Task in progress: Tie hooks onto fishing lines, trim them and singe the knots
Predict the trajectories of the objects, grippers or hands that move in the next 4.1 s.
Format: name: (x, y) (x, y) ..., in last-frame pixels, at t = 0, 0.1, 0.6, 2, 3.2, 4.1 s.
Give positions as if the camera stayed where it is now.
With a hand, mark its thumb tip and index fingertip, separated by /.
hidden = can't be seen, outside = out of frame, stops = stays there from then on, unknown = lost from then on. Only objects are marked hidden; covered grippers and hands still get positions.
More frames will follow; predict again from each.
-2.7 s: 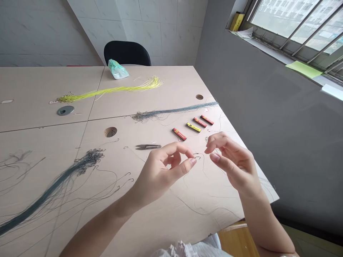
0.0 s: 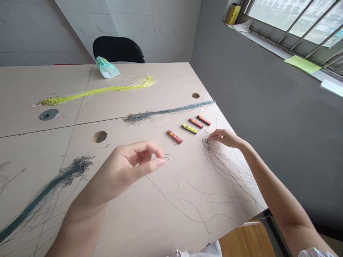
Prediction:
fishing line with hook: (166, 158) (161, 149) (154, 148) (156, 151) (156, 153) (156, 200)
fishing line with hook: hidden hidden hidden (215, 137) (208, 133) (181, 175)
left hand: (161, 156)/(156, 158) (159, 152)/(155, 155) (151, 149)/(149, 153) (154, 152)/(150, 156) (155, 154)/(151, 158) (159, 198)/(145, 206)
right hand: (211, 137)/(209, 140) (213, 137)/(210, 139) (208, 141)/(207, 146) (216, 136)/(215, 140) (213, 132)/(210, 137) (196, 170)/(189, 177)

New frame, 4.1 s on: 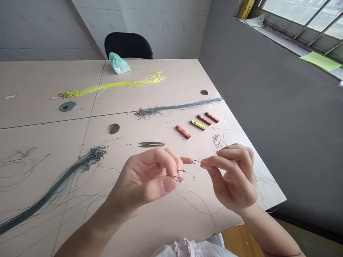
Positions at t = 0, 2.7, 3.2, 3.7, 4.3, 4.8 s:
fishing line with hook: (177, 179) hidden hidden (107, 137) (143, 181) (132, 192)
fishing line with hook: (197, 162) hidden hidden (111, 135) (163, 190) (205, 205)
right hand: (211, 158)/(205, 163) (220, 136)/(218, 138) (222, 139)/(223, 131) (217, 133)/(222, 125) (202, 186)/(187, 203) unknown

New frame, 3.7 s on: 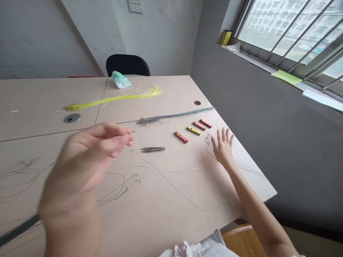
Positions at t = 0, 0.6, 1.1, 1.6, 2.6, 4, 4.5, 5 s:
fishing line with hook: (130, 133) (158, 164) (149, 174) (166, 191) (176, 197) (178, 193) (160, 172) (178, 184)
fishing line with hook: (133, 132) (173, 169) (204, 180) (168, 187) (178, 192) (183, 191) (198, 177) (180, 181)
left hand: (134, 138)/(131, 139) (156, 167)/(151, 170) (145, 176)/(137, 181) (159, 191)/(156, 196) (165, 199)/(168, 201) (169, 193)/(172, 197) (154, 170)/(152, 176) (170, 183)/(172, 187)
right hand: (211, 136)/(215, 129) (200, 164)/(190, 180) unknown

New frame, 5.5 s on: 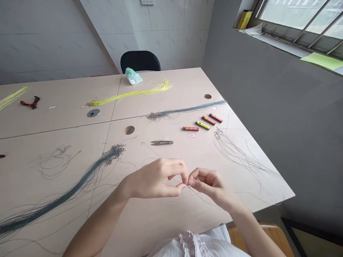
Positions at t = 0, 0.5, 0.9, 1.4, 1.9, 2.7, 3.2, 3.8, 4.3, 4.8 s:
fishing line with hook: (185, 186) (178, 181) (175, 183) (174, 178) (176, 152) (172, 144) (203, 140) (154, 116) (217, 132) hidden
fishing line with hook: (189, 185) (262, 147) (218, 131) hidden hidden hidden hidden hidden hidden hidden
left hand: (179, 185)/(184, 188) (168, 177)/(172, 183) (166, 179)/(168, 184) (165, 174)/(168, 180) (173, 153)/(170, 158) (168, 145)/(167, 148) (205, 137)/(201, 141) (163, 99)/(158, 104) (217, 127)/(213, 125) (208, 134)/(207, 136)
right hand: (189, 180)/(189, 186) (250, 146)/(248, 148) (219, 130)/(218, 132) (233, 125)/(230, 125) (322, 197)/(320, 182) (296, 194)/(289, 199) (260, 178)/(255, 142) unknown

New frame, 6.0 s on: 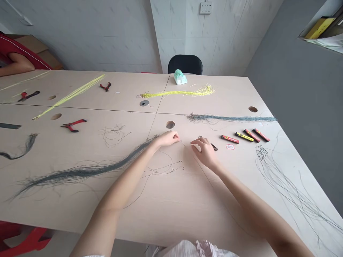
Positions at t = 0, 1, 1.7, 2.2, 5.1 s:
fishing line with hook: (188, 144) (211, 174) hidden hidden (232, 114)
left hand: (179, 141)/(178, 142) (196, 158)/(194, 165) (202, 169)/(200, 177) (203, 169)/(201, 178) (181, 117)/(179, 119)
right hand: (196, 145)/(192, 145) (204, 163)/(203, 165) (211, 170)/(214, 177) (216, 164)/(218, 172) (282, 120)/(282, 126)

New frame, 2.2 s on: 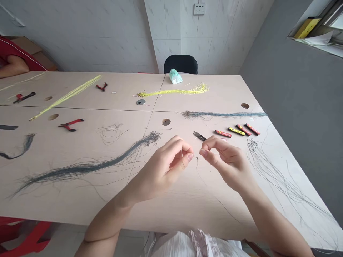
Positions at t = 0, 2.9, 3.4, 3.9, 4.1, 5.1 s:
fishing line with hook: (196, 158) (221, 111) (221, 116) (221, 112) (220, 108) hidden
left hand: (190, 155)/(189, 163) (176, 114)/(174, 117) (177, 120)/(176, 123) (181, 117)/(180, 119) (183, 116)/(182, 118) (192, 113)/(191, 114)
right hand: (201, 149)/(204, 157) (270, 114)/(270, 120) (269, 119)/(267, 121) (267, 114)/(269, 116) (259, 109)/(261, 112) (195, 117)/(193, 121)

